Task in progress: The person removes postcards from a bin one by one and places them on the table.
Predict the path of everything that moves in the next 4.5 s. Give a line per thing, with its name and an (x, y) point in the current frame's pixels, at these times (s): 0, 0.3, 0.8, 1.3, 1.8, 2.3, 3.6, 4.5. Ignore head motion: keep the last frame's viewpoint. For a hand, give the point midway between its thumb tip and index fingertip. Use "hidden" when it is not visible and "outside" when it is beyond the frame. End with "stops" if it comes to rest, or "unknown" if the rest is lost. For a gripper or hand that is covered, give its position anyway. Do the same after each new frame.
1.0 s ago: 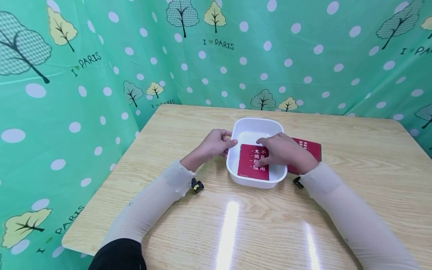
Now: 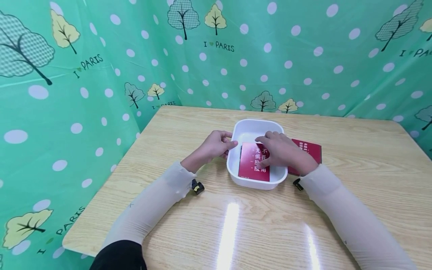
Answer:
red postcard with large white characters: (254, 162) (255, 161) (256, 159) (257, 157) (257, 157) (267, 136) (321, 117) (310, 142)
right hand: (255, 155) (255, 154) (257, 152) (259, 144) (260, 140) (278, 119) (336, 93) (315, 117)

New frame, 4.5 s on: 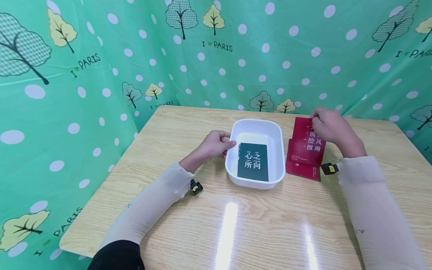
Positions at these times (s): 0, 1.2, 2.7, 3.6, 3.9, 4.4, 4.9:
red postcard with large white characters: (308, 142) (304, 156) stops
right hand: (313, 117) (305, 141) (305, 145) (275, 128) (263, 132) (252, 147) (251, 157)

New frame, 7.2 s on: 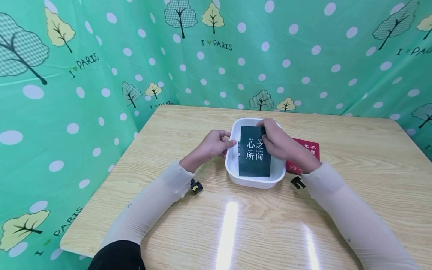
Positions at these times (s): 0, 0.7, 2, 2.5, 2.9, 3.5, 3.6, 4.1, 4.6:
dark green postcard with four large characters: (254, 151) (264, 130) (310, 114) (309, 133) (305, 147) (303, 155) stops
right hand: (258, 131) (274, 112) (331, 95) (322, 109) (307, 129) (306, 141) (306, 143) stops

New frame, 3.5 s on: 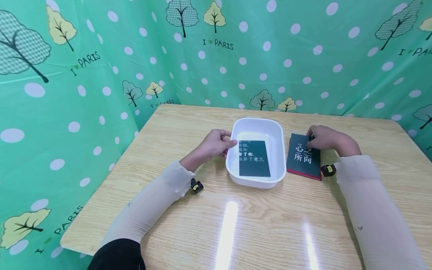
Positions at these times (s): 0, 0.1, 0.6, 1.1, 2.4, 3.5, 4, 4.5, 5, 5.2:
right hand: (307, 142) (307, 143) (306, 145) (305, 146) (270, 126) (251, 153) (252, 155) (252, 154) stops

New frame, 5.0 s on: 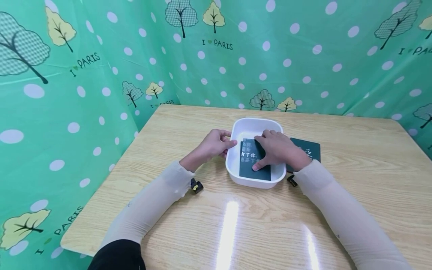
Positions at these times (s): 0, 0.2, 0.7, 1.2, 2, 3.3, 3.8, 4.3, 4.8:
dark green postcard with horizontal lines of text: (256, 159) (256, 157) (257, 155) (258, 149) (273, 127) (309, 130) (310, 143) (306, 152) (305, 157)
right hand: (252, 153) (253, 151) (255, 140) (258, 129) (285, 104) (319, 105) (315, 120) (305, 137) (303, 143)

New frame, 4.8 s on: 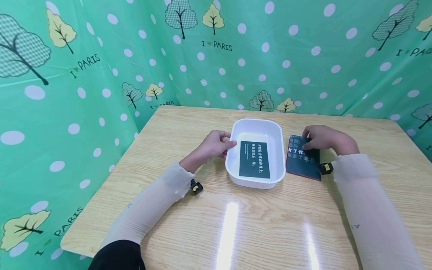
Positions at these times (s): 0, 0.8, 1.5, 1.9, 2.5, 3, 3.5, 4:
right hand: (302, 143) (301, 145) (297, 137) (283, 124) (258, 135) (254, 146) (253, 152) (254, 155)

